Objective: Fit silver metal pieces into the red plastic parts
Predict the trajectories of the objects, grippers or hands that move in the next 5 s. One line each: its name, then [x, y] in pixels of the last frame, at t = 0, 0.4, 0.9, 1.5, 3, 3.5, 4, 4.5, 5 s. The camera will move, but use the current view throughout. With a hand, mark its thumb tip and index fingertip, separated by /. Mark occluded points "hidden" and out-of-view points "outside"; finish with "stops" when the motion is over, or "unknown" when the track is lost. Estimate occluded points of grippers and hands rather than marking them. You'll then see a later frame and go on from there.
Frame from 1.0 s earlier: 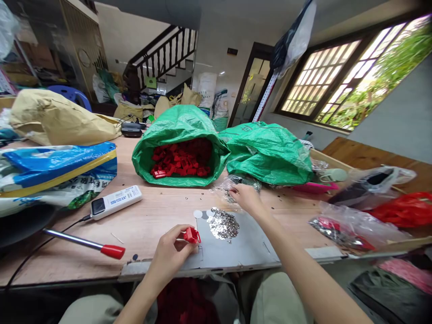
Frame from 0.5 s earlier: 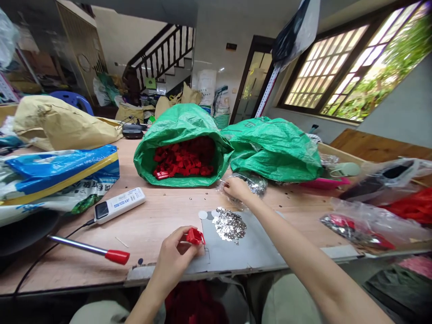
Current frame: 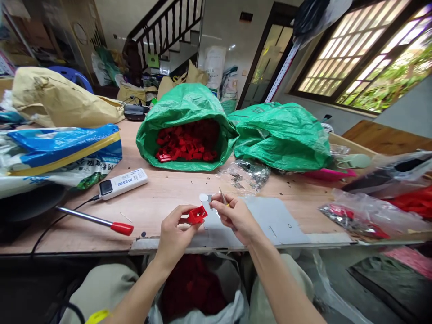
red plastic part: [196, 215] [194, 212] [203, 225] [205, 228] [208, 239] [203, 230] stops
small yellow-handled screwdriver: [224, 199] [223, 209] [226, 217] hidden [225, 239] [244, 225] [227, 224] [223, 222] [235, 224]
small silver metal clip: [211, 203] [206, 210] [209, 216] hidden hidden hidden hidden hidden hidden
left hand: [200, 220]/[198, 210] [195, 212]/[193, 197] [201, 218]/[204, 212] [205, 219]/[209, 216] [212, 245]/[215, 233] [207, 235]/[208, 226] stops
right hand: [211, 200]/[211, 199] [207, 208]/[210, 210] [210, 215]/[210, 210] [215, 221]/[215, 224] [220, 236]/[216, 237] [238, 224]/[238, 227] [215, 227]/[217, 231] [212, 228]/[214, 224] [223, 223]/[217, 221]

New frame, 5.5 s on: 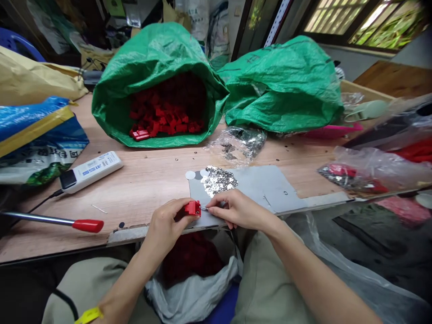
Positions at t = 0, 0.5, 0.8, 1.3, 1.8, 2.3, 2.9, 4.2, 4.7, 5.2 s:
red plastic part: [193, 209] [193, 210] [193, 210] [192, 209] [193, 210] [167, 203] [152, 210] [158, 213] hidden hidden
small yellow-handled screwdriver: [221, 206] [220, 209] [219, 209] [216, 205] [214, 208] [189, 214] hidden hidden [185, 151] [173, 113]
left hand: [195, 214]/[196, 205] [195, 214]/[197, 205] [196, 215]/[197, 206] [195, 215]/[196, 205] [197, 215]/[196, 206] [162, 194]/[169, 205] [159, 195]/[159, 208] [153, 214]/[162, 221] unknown
right hand: [209, 210]/[206, 216] [207, 210]/[206, 217] [208, 208]/[206, 215] [208, 209]/[206, 215] [206, 210]/[207, 214] [192, 218]/[180, 200] [173, 219]/[133, 210] [190, 195]/[191, 186] [174, 152]/[180, 149] [166, 120]/[170, 124]

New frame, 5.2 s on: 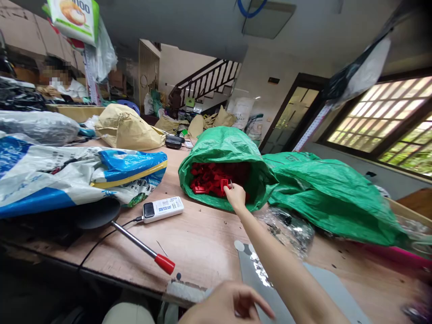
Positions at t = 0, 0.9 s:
red plastic part: [225, 185] [244, 292]
small yellow-handled screwdriver: [231, 184] [271, 227]
left hand: [268, 311]/[262, 301] [252, 302]/[247, 289]
right hand: [224, 188]/[225, 191] [266, 227]/[268, 224]

